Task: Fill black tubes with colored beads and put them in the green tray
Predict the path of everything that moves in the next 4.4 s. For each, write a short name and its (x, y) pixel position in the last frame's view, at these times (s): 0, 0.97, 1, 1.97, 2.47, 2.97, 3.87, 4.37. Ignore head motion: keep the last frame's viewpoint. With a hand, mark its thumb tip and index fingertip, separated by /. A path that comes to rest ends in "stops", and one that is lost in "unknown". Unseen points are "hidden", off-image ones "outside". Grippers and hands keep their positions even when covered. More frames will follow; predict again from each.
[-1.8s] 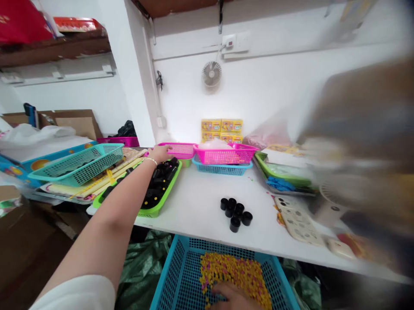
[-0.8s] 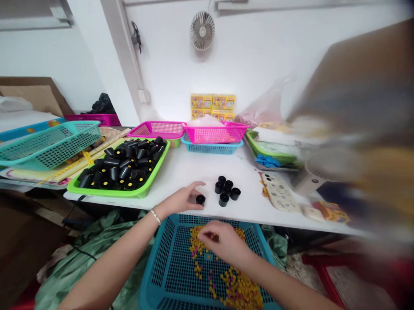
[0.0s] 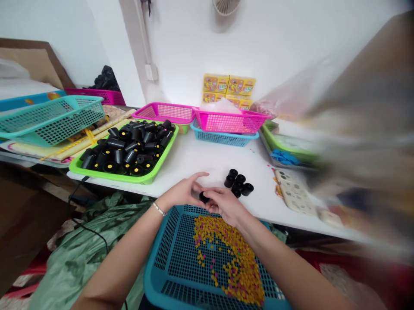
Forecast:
black tube: (204, 197) (203, 198) (203, 198) (137, 131) hidden hidden hidden hidden
black tube: (229, 182) (229, 182) (229, 182) (229, 182) (229, 183) (211, 184) (202, 190) (202, 188)
left hand: (206, 209)/(209, 175) (205, 211)/(209, 175) (205, 210)/(209, 175) (146, 131)/(142, 124) (223, 197)/(236, 178) (216, 192)/(217, 187) (202, 198)/(208, 179) (202, 197)/(208, 181)
right hand: (203, 192)/(199, 191) (202, 192)/(199, 192) (202, 193)/(199, 192) (217, 269)/(207, 258) (221, 274)/(215, 270) (223, 279)/(219, 276) (210, 191)/(211, 201) (209, 189)/(209, 197)

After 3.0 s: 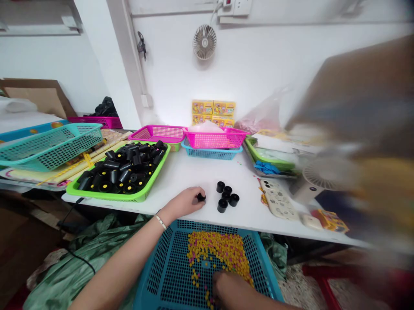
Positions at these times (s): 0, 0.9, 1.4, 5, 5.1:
black tube: (201, 197) (192, 203) (192, 202) (115, 152) (116, 157)
left hand: (204, 204)/(205, 199) (192, 211)/(197, 192) (192, 210)/(197, 194) (125, 154)/(124, 148) (127, 156)/(126, 153)
right hand: (219, 300)/(214, 297) (198, 203)/(199, 213) (198, 202)/(198, 209) unknown

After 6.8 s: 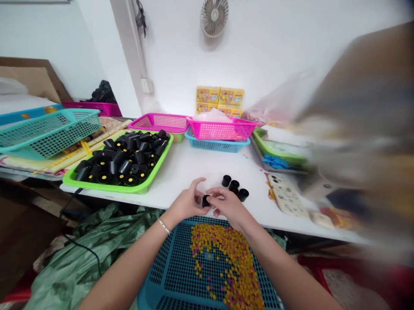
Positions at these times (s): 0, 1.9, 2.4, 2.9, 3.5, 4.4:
black tube: (206, 201) (106, 133) hidden hidden hidden hidden
black tube: (226, 181) (226, 181) (226, 181) (220, 182) (202, 199) (200, 200)
left hand: (208, 209)/(205, 180) (108, 132)/(115, 133) (189, 153)/(196, 147) (223, 187)/(226, 180) (203, 210)/(204, 198) (203, 208)/(203, 200)

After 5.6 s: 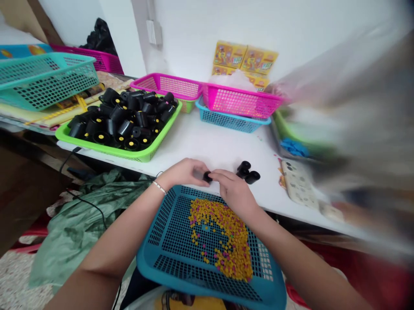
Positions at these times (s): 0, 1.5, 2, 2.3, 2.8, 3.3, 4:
black tube: (207, 177) (207, 178) (141, 95) (127, 80) hidden hidden hidden
black tube: (242, 172) (242, 172) (242, 172) (242, 172) (241, 174) (226, 175) (211, 176)
left hand: (209, 186)/(210, 177) (208, 188)/(209, 178) (163, 109)/(156, 90) (138, 85)/(124, 80) (241, 188)/(249, 160) (230, 184)/(229, 159) (211, 186)/(215, 158)
right hand: (222, 180)/(206, 176) (207, 173)/(207, 169) (209, 240)/(203, 237) unknown

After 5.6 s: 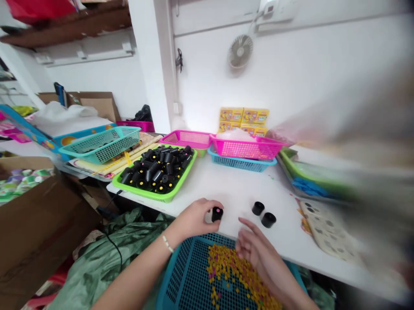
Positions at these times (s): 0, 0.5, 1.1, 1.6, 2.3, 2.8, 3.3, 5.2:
black tube: (217, 214) (155, 140) hidden hidden hidden hidden hidden hidden
black tube: (258, 208) (258, 208) (258, 208) (255, 208) (223, 211) (224, 212) (224, 213) (167, 137)
left hand: (217, 220)/(223, 203) (164, 144)/(160, 142) (203, 150)/(205, 147) (258, 214)/(261, 205) (225, 220)/(227, 206) (224, 222)/(225, 199) (223, 222)/(224, 198) (168, 142)/(170, 138)

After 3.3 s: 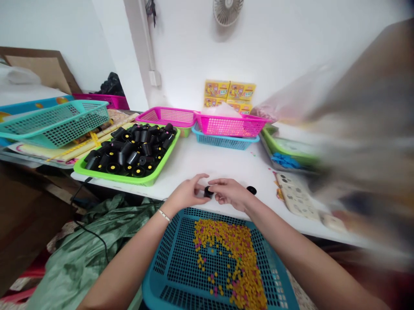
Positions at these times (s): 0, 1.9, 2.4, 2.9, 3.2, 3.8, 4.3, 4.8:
black tube: (208, 192) (139, 112) hidden hidden hidden hidden hidden hidden
black tube: (251, 190) (251, 190) (251, 190) (251, 192) (232, 194) (213, 192) stops
left hand: (208, 200)/(209, 177) (142, 118)/(145, 113) (156, 126)/(158, 119) (251, 207)/(258, 186) (236, 202)/(239, 193) (216, 199)/(221, 189) (216, 198)/(220, 190) (216, 200)/(214, 169)

